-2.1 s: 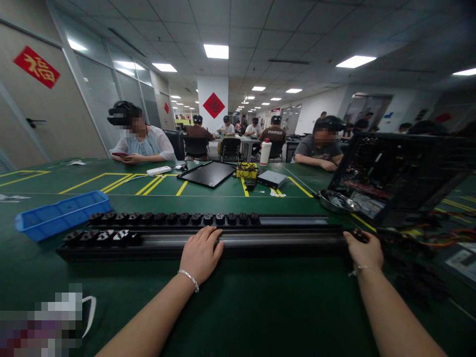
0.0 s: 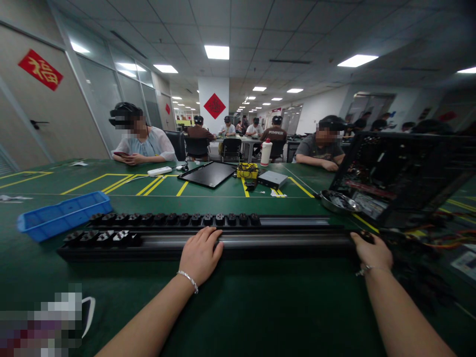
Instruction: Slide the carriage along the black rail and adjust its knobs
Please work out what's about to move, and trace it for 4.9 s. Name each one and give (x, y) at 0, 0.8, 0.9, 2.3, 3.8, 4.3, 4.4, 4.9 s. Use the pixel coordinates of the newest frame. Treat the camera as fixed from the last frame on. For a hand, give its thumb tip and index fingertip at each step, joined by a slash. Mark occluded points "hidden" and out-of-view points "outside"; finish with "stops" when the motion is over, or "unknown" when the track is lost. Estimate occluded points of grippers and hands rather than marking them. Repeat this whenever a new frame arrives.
black carriage block with knob: (366, 237) (369, 237) (370, 237) (375, 238) (388, 241) (387, 249) (387, 250) (386, 260)

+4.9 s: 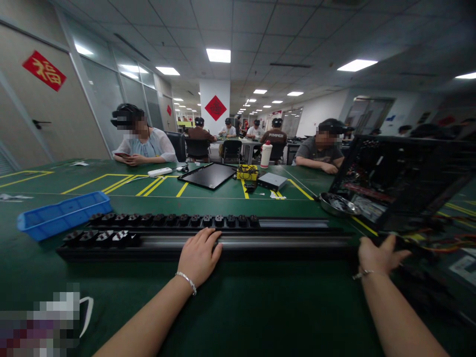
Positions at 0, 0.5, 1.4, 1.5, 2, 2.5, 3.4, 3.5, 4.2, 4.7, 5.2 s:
black carriage block with knob: (133, 238) (133, 238) (126, 235) (126, 235) (122, 234) (123, 236) stops
left hand: (220, 244)/(221, 233) (218, 244)/(219, 232) (146, 238)/(128, 223) (145, 239)/(125, 225) (144, 241)/(131, 230) (144, 241)/(132, 230) (143, 240)/(136, 232) (144, 240)/(140, 235) (144, 241)/(142, 239) stops
right hand: (362, 235)/(391, 238) (306, 236)/(301, 230) (227, 248)/(230, 233) (229, 249)/(231, 234) (230, 248)/(230, 237) stops

